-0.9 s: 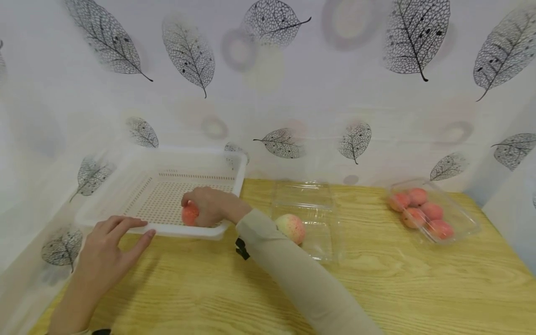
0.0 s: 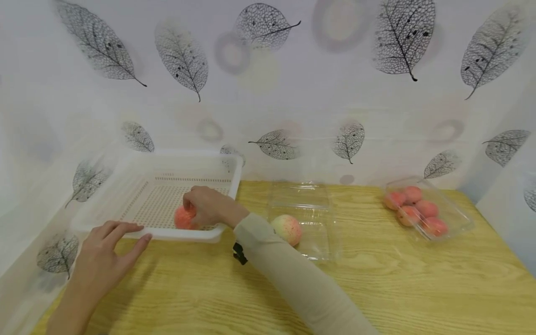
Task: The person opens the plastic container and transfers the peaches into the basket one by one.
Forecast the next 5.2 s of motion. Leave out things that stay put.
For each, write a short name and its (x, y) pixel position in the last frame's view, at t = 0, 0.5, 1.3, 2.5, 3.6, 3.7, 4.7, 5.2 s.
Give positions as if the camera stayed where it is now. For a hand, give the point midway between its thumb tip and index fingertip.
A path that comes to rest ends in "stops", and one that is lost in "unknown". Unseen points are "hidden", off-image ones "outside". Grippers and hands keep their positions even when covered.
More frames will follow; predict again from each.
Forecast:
right hand: (188, 217) (185, 217) (198, 217) (258, 223) (277, 237) (278, 238) (292, 234) (287, 233)

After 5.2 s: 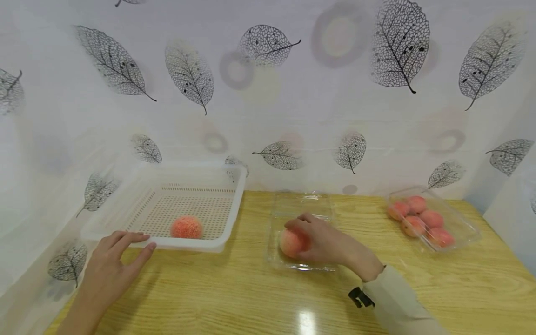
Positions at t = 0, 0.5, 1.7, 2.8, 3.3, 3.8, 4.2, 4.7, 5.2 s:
large yellow-pink peach: (294, 242) (293, 242) (297, 235) (286, 223) (273, 218) (261, 213) (243, 212) (226, 212) (214, 213)
right hand: (290, 241) (289, 243) (296, 236) (283, 227) (272, 223) (259, 216) (240, 214) (223, 215) (210, 216)

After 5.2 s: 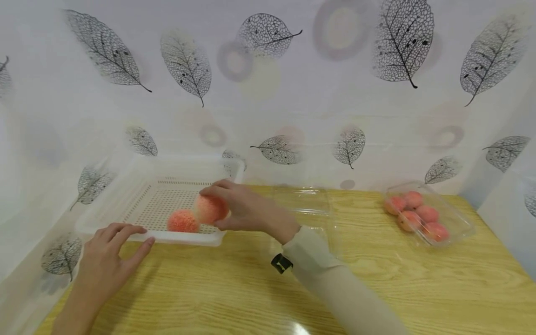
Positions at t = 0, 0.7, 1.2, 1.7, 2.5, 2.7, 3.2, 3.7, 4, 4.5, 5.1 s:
large yellow-pink peach: (211, 208) (202, 218) (203, 219) (202, 220) stops
right hand: (207, 211) (199, 218) (200, 220) (201, 222) (196, 222) (199, 221) (198, 219) (200, 221) (206, 222) (223, 222) (253, 222)

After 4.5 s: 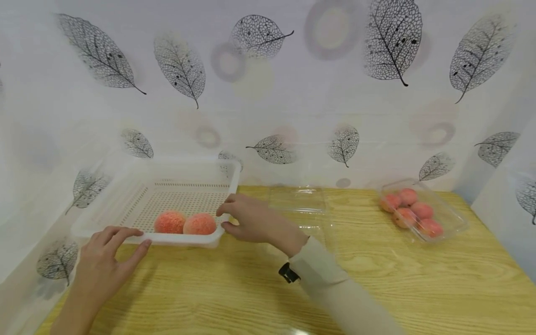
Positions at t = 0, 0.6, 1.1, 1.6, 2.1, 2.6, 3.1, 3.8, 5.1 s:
clear plastic clamshell container: (298, 221) (298, 221) (298, 221) (298, 221) (298, 221) (287, 220) (269, 219) (263, 220) (263, 220)
right hand: (219, 222) (250, 221) (276, 221) (304, 216) (326, 217) (314, 217) (297, 215) (303, 213) (403, 199)

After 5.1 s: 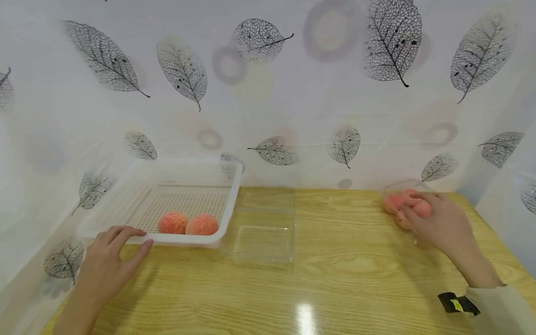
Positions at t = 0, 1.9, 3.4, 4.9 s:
clear plastic box of five small peaches: (422, 211) (422, 212) (365, 232) (348, 244)
left hand: (146, 241) (145, 240) (146, 241) (164, 238)
right hand: (405, 201) (448, 224) (396, 229) (378, 224)

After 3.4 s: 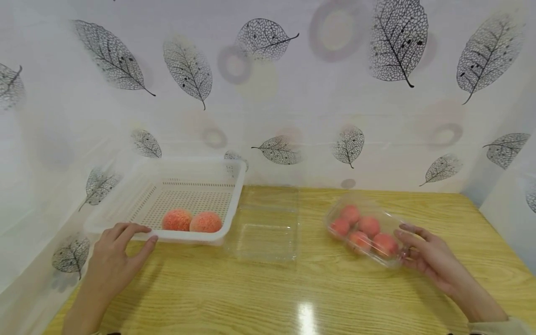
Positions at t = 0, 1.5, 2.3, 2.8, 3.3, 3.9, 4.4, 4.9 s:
clear plastic box of five small peaches: (368, 232) (350, 244) (351, 242) (351, 242) (350, 242) (349, 247) stops
left hand: (151, 238) (169, 235) (264, 266) (293, 283) (314, 279) (314, 273) stops
right hand: (399, 229) (381, 224) (386, 224) (366, 247) (361, 260) (360, 265) stops

